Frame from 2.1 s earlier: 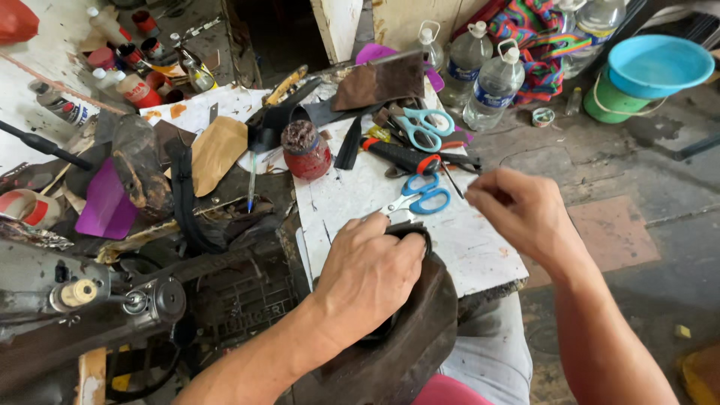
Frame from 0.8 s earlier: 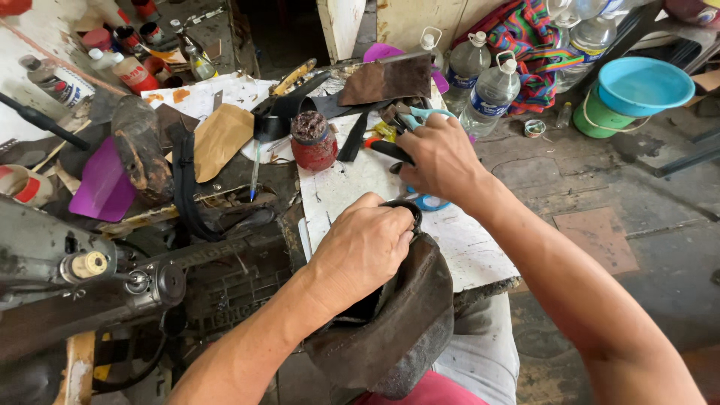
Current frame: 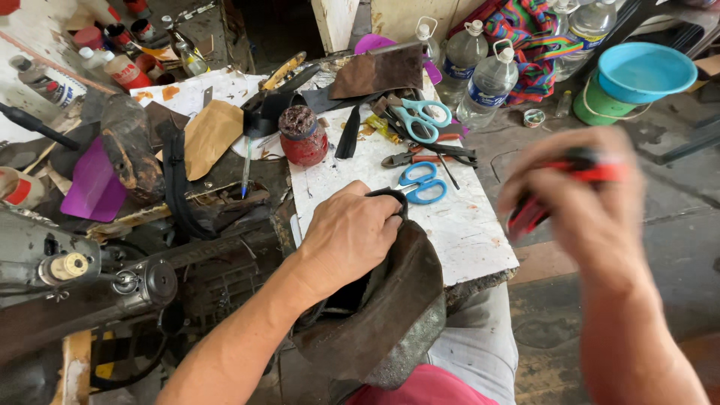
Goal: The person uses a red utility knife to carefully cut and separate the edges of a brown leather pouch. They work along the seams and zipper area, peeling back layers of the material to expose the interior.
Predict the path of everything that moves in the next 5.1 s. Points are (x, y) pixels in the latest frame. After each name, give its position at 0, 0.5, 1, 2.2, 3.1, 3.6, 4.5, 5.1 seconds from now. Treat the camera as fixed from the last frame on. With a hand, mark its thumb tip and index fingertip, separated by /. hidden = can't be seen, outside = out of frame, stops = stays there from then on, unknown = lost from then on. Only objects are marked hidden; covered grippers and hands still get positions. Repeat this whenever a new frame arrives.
red and black utility knife: (562, 186) (450, 213) (448, 214) (460, 215) (506, 248) (483, 256) (450, 301) (451, 307)
left hand: (396, 219)/(380, 228) (402, 224)/(389, 236) (396, 223)/(389, 237) (402, 227)/(394, 239) (402, 228)/(391, 242) (399, 228)/(389, 244) (405, 229)/(395, 244) (408, 229)/(396, 239)
right hand: (526, 181)/(511, 180) (413, 223)/(415, 211) (412, 227)/(417, 217) (437, 225)/(424, 206) (495, 240)/(518, 248) (468, 253)/(493, 260) (416, 299)/(443, 310) (415, 298)/(444, 311)

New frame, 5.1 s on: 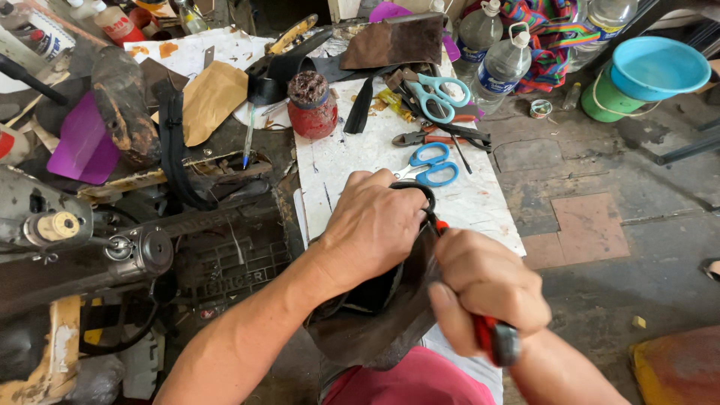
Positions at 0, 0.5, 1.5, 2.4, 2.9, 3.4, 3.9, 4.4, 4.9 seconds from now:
red and black utility knife: (478, 298) (503, 270) (536, 271) (541, 248) (551, 247) (603, 253) (544, 247) (536, 256) (534, 278)
left hand: (421, 213)/(407, 223) (424, 217)/(413, 228) (425, 218)/(407, 224) (430, 219)/(414, 227) (427, 223)/(412, 229) (427, 224)/(410, 236) (424, 220)/(409, 233) (429, 223)/(417, 231) (426, 227)/(412, 233)
right hand: (436, 286)/(467, 302) (470, 249)/(498, 266) (502, 291)/(530, 296) (498, 228)/(547, 241) (528, 242)/(569, 247) (501, 207)/(600, 241) (508, 221)/(548, 240) (496, 232)/(534, 251) (484, 288)/(524, 294)

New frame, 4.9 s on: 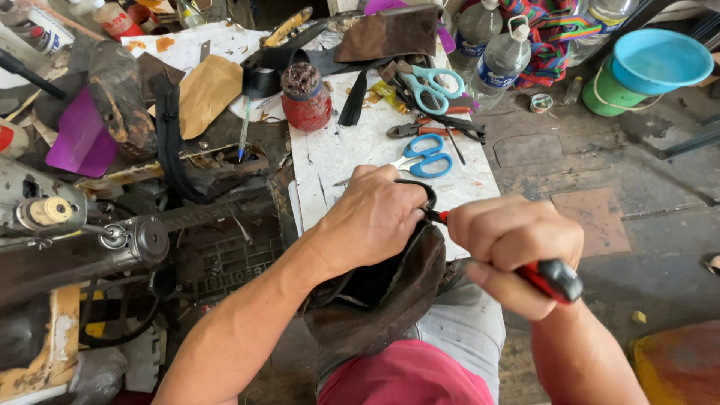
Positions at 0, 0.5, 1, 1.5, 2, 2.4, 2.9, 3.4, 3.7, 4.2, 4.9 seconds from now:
red and black utility knife: (515, 256) (490, 274) (506, 256) (527, 243) (529, 261) (470, 303) (587, 247) (469, 225) (466, 229) (461, 229) (451, 227)
left hand: (418, 215)/(404, 220) (421, 214)/(407, 220) (425, 213)/(407, 217) (425, 209)/(409, 215) (424, 212)/(406, 214) (418, 209)/(401, 213) (429, 217)/(401, 222) (424, 223)/(397, 226) (416, 209)/(392, 215) (417, 209)/(395, 206) (419, 230)/(428, 210)
right hand: (467, 267)/(506, 273) (451, 261)/(481, 274) (461, 229)/(499, 252) (492, 227)/(535, 238) (492, 264)/(526, 269) (430, 299)/(456, 322) (512, 212)/(539, 227) (432, 241)/(430, 215) (430, 233)/(427, 217) (424, 221)/(425, 214) (413, 221)/(426, 220)

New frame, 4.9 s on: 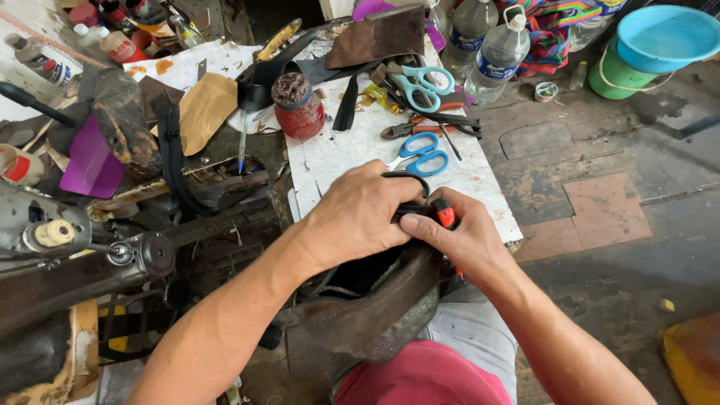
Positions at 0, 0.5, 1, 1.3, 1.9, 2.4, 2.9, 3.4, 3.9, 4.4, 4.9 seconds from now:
red and black utility knife: (447, 223) (452, 231) (451, 213) (454, 214) (471, 232) (411, 287) (404, 300) (418, 318) (421, 326) (443, 310) (453, 314)
brown leather pouch: (371, 287) (375, 281) (382, 283) (383, 282) (376, 276) (345, 259) (322, 271) (348, 295) (356, 291) (365, 281) (367, 277)
left hand: (414, 228)/(422, 208) (411, 184)/(410, 187) (422, 186)/(414, 194) (423, 187)/(410, 193) (412, 195)/(395, 202) (348, 185)/(359, 194) (341, 195)/(341, 214) (386, 213)/(386, 211) (406, 229)/(397, 217) (394, 227)/(415, 193) (410, 207)/(402, 198)
right hand: (408, 220)/(422, 218) (414, 225)/(425, 212) (413, 228)/(418, 211) (425, 232)/(425, 212) (433, 237)/(439, 218) (383, 265)/(363, 218) (353, 272)/(346, 226) (405, 292)/(411, 262) (399, 312)/(401, 261) (411, 293)/(392, 257) (418, 299)/(406, 261)

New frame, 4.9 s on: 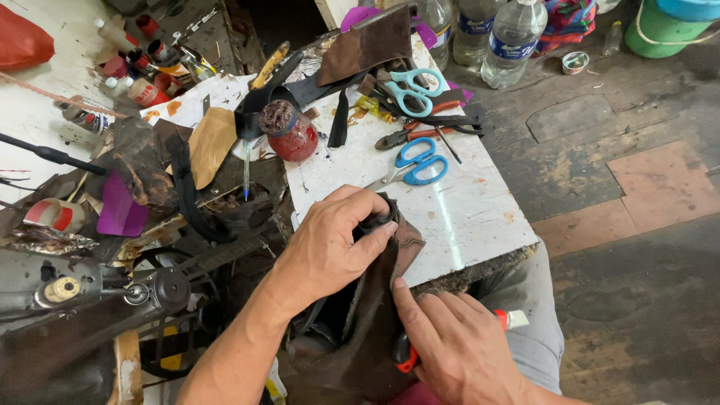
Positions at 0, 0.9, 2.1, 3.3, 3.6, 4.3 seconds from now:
red and black utility knife: (450, 337) (444, 343) (518, 243) (468, 211) (469, 227) (505, 263)
brown leather pouch: (354, 304) (363, 316) (363, 309) (371, 300) (380, 304) (416, 289)
left hand: (391, 227)/(383, 218) (387, 235)/(361, 249) (392, 246)/(388, 250) (357, 234)/(387, 217) (393, 233)/(391, 238) (451, 188)/(473, 182)
right hand: (413, 322)/(396, 283) (431, 323)/(427, 285) (565, 215)/(570, 164) (429, 217)/(432, 203) (444, 244)/(439, 235) (475, 257)/(473, 247)

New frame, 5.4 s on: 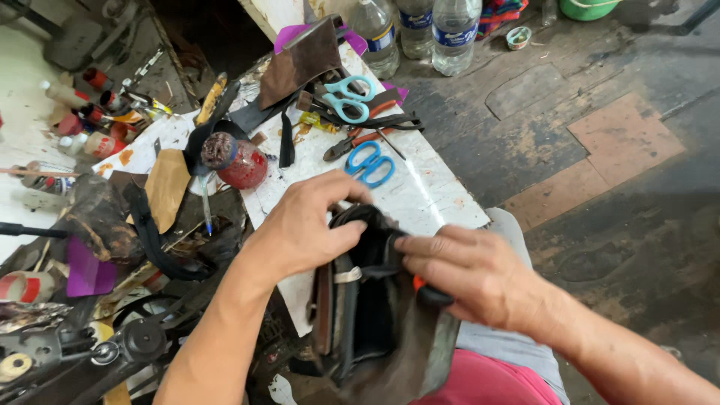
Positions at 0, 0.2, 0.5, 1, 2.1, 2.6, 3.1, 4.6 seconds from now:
red and black utility knife: (434, 294) (421, 312) (401, 341) (392, 369) (377, 324) (391, 308) (393, 306) (417, 294)
brown leather pouch: (377, 309) (354, 321) (311, 354) (292, 376) (310, 313) (320, 306) stops
left hand: (360, 224)/(371, 198) (327, 245)/(344, 240) (308, 280)/(314, 285) (292, 325)/(300, 320) (357, 224)/(366, 227) (352, 244)/(359, 237) (345, 241)/(352, 238) (354, 249)/(353, 231)
right hand: (434, 306)/(403, 270) (401, 318)/(379, 296) (351, 355)/(344, 341) (335, 378)/(332, 364) (378, 307)/(359, 289) (393, 287)/(376, 276) (380, 293)/(375, 276) (396, 293)/(402, 275)

